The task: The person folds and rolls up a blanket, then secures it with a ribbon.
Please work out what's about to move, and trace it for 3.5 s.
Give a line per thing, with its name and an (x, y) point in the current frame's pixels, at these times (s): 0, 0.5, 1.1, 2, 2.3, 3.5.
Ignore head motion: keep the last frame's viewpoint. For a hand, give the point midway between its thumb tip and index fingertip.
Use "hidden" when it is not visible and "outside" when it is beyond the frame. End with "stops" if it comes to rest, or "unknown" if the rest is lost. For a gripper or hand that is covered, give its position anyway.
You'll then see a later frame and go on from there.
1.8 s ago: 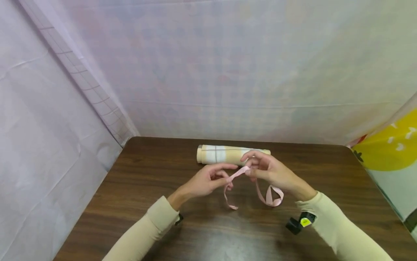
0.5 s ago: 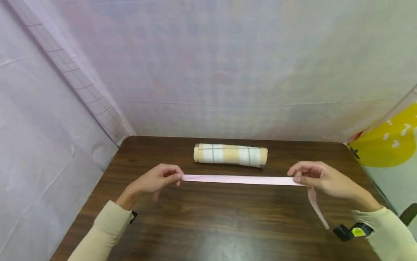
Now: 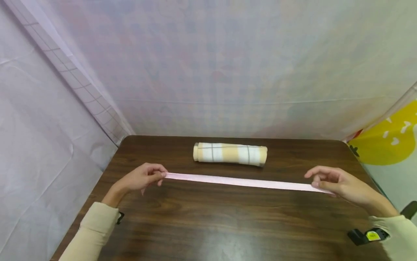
pink ribbon: (235, 181) (231, 187) (231, 192) stops
left hand: (174, 175) (162, 181) (157, 185) (169, 163) (191, 150) unknown
right hand: (313, 180) (314, 182) (308, 188) (297, 177) (275, 160) unknown

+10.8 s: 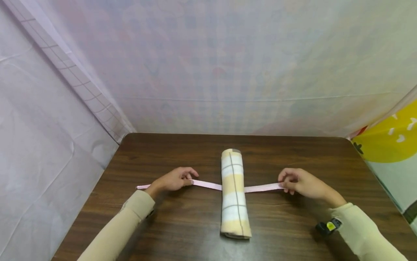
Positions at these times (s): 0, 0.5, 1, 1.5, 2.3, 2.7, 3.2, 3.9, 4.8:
pink ribbon: (220, 188) (220, 188) (220, 188) (201, 184) (233, 185) (233, 185) (233, 186) (234, 185) hidden
left hand: (202, 178) (201, 179) (200, 179) (200, 179) (200, 180) (204, 169) (225, 161) (264, 172) unknown
right hand: (284, 183) (279, 175) (244, 173) (213, 195) (217, 211) (219, 214) stops

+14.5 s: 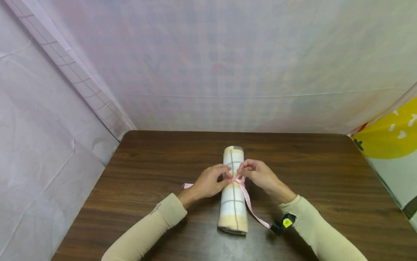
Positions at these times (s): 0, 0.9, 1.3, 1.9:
right hand: (245, 171) (249, 169) (254, 166) unknown

